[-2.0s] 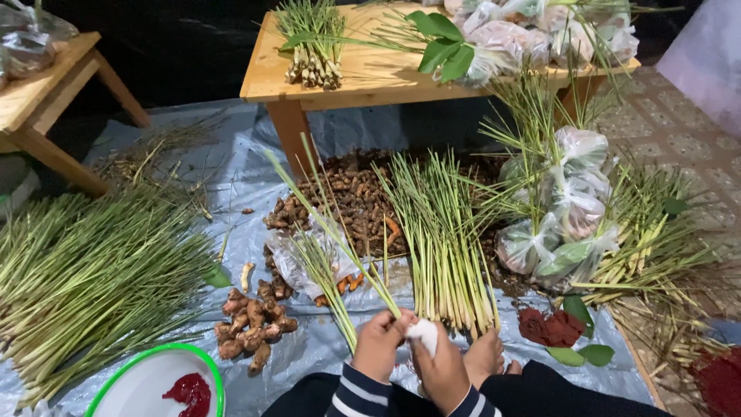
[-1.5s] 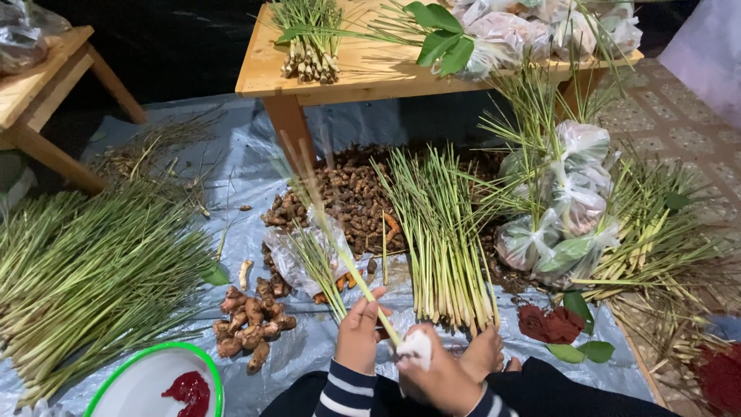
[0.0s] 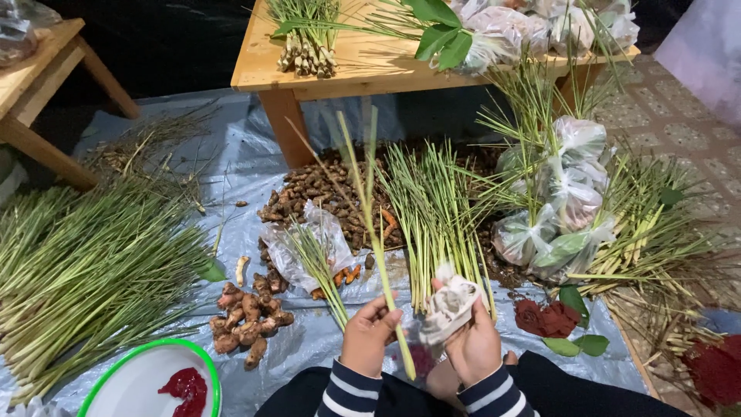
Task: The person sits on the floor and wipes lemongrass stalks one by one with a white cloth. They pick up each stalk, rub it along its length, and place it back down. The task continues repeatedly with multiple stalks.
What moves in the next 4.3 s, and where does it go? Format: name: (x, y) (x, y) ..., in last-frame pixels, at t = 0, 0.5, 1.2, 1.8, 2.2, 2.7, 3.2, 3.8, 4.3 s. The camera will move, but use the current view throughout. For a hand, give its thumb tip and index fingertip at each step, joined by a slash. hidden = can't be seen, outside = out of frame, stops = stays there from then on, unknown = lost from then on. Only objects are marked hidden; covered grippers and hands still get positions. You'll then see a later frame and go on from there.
white cloth: (449, 308) (432, 304) (450, 300) (452, 306) (503, 297) (657, 282) (459, 310) (475, 306) (432, 293)
lemongrass stalk: (379, 255) (440, 270) (452, 277) (449, 288) (463, 297) (416, 286) (402, 275) (415, 281) (427, 288)
left hand: (399, 314)/(398, 294) (435, 343)/(436, 339) (445, 346)/(449, 335) (434, 332)/(434, 348) (429, 335)/(438, 346) (398, 314)/(420, 314) (408, 316)/(408, 306) (416, 323)/(417, 314) (423, 330)/(423, 325)
right hand: (479, 293)/(452, 277) (427, 304)/(422, 314) (442, 301)/(433, 302) (445, 304)/(445, 300) (515, 280)/(499, 278) (739, 284)/(682, 254) (480, 306)/(460, 290) (498, 285)/(483, 279) (470, 284)/(425, 285)

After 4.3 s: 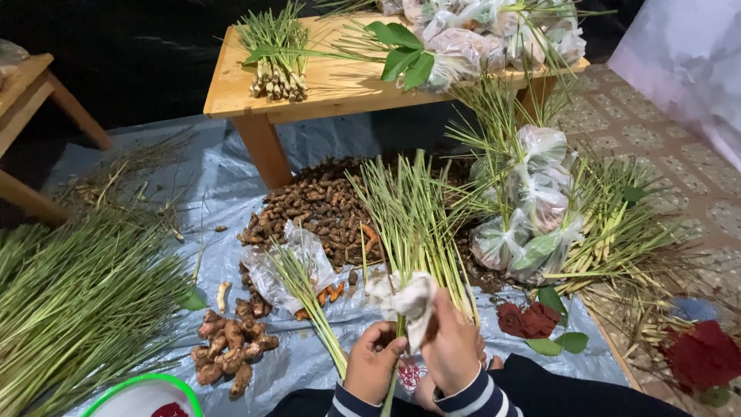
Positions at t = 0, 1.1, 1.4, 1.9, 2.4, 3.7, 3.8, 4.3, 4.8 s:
white cloth: (408, 301) (430, 306) (455, 298) (497, 289) (539, 281) (432, 317) (435, 315) (449, 305) (458, 312)
lemongrass stalk: (404, 297) (427, 300) (436, 304) (447, 306) (382, 291) (407, 303) (412, 304) (428, 314) (438, 316)
left hand: (404, 339)/(405, 334) (407, 344)/(406, 336) (396, 348)/(399, 344) (379, 346)/(386, 342) (367, 329)/(365, 319) (401, 346)/(410, 326) (402, 347)/(410, 332) (419, 356)/(420, 333) (423, 360)/(428, 340)
right hand: (443, 289)/(401, 294) (435, 301)/(437, 288) (468, 287)/(469, 276) (519, 278)/(524, 270) (569, 278)/(556, 260) (448, 311)/(437, 286) (451, 305)/(444, 282) (449, 305)/(460, 276) (448, 310)/(466, 285)

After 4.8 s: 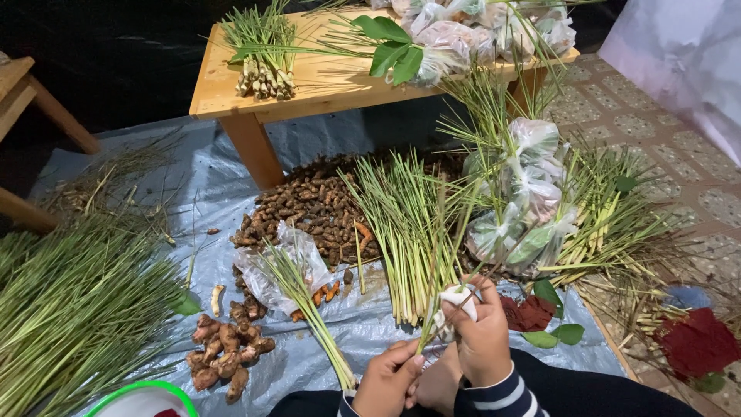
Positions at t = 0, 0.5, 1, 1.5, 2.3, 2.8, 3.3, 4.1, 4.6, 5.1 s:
white cloth: (455, 308) (489, 306) (562, 256) (412, 310) (406, 287) (409, 291) (405, 304) (404, 292) (411, 299) (439, 285)
lemongrass stalk: (435, 313) (459, 317) (427, 328) (372, 295) (374, 277) (383, 282) (390, 283) (404, 284) (411, 288) (425, 285)
left hand: (421, 356)/(426, 336) (428, 366)/(440, 350) (417, 359)/(425, 341) (370, 322)/(381, 310) (371, 306)/(371, 295) (380, 307)/(378, 293) (380, 312)/(378, 295) (388, 316)/(383, 299) (391, 322)/(387, 306) (394, 321)/(395, 306)
right hand: (445, 306)/(462, 281) (497, 286)/(509, 276) (611, 235)/(595, 232) (437, 280)/(411, 280) (428, 274)/(427, 260) (416, 285)/(419, 269) (394, 302)/(409, 279) (413, 287)/(416, 271) (413, 297)/(414, 292) (446, 279)/(449, 276)

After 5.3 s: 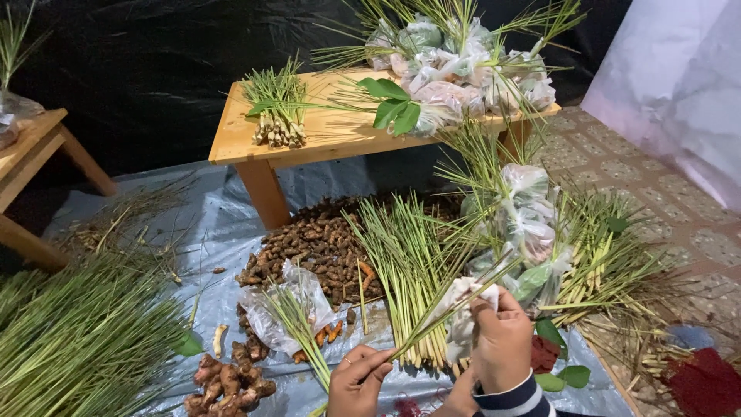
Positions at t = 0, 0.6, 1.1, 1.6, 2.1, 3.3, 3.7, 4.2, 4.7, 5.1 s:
white cloth: (463, 309) (472, 325) (440, 328) (425, 336) (430, 336) (431, 342) (455, 331) (535, 272) (429, 340) (374, 307)
lemongrass stalk: (431, 324) (385, 316) (392, 330) (399, 333) (408, 333) (418, 335) (427, 329) (402, 323) (365, 322) (366, 327)
left hand: (391, 362)/(393, 343) (383, 341)/(383, 323) (398, 351)/(396, 337) (404, 356)/(405, 351) (416, 362)/(407, 349) (413, 369)/(409, 355) (408, 364)/(408, 351) (392, 359)/(391, 343) (365, 343)/(366, 338) (366, 346)/(363, 340)
right hand: (477, 300)/(474, 297) (503, 316)/(475, 304) (467, 326)/(458, 302) (434, 339)/(435, 317) (426, 339)/(435, 318) (423, 347)/(433, 330) (461, 327)/(466, 313) (577, 248)/(564, 233) (455, 321)/(434, 317) (390, 306)/(381, 293)

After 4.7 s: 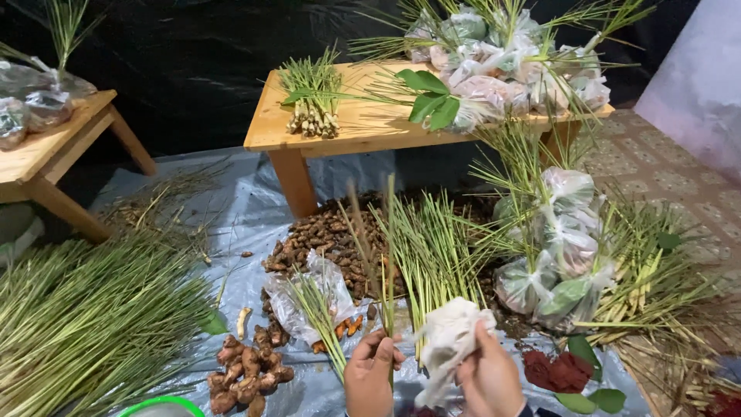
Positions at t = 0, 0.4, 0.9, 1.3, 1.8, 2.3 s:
white cloth: (452, 342) (398, 305) (411, 310) (418, 330) (474, 276) (540, 244)
lemongrass stalk: (388, 319) (389, 323) (395, 325) (403, 325) (429, 338) (415, 345)
left hand: (386, 339)/(388, 334) (387, 343)/(385, 336) (392, 346)/(394, 342) (400, 348)/(408, 347) (411, 360)/(418, 359) (407, 366)/(415, 366)
right hand: (480, 325)/(458, 319) (414, 305)/(405, 291) (407, 321)/(416, 300) (409, 333)/(422, 310) (490, 268)/(487, 252) (584, 216)/(575, 205)

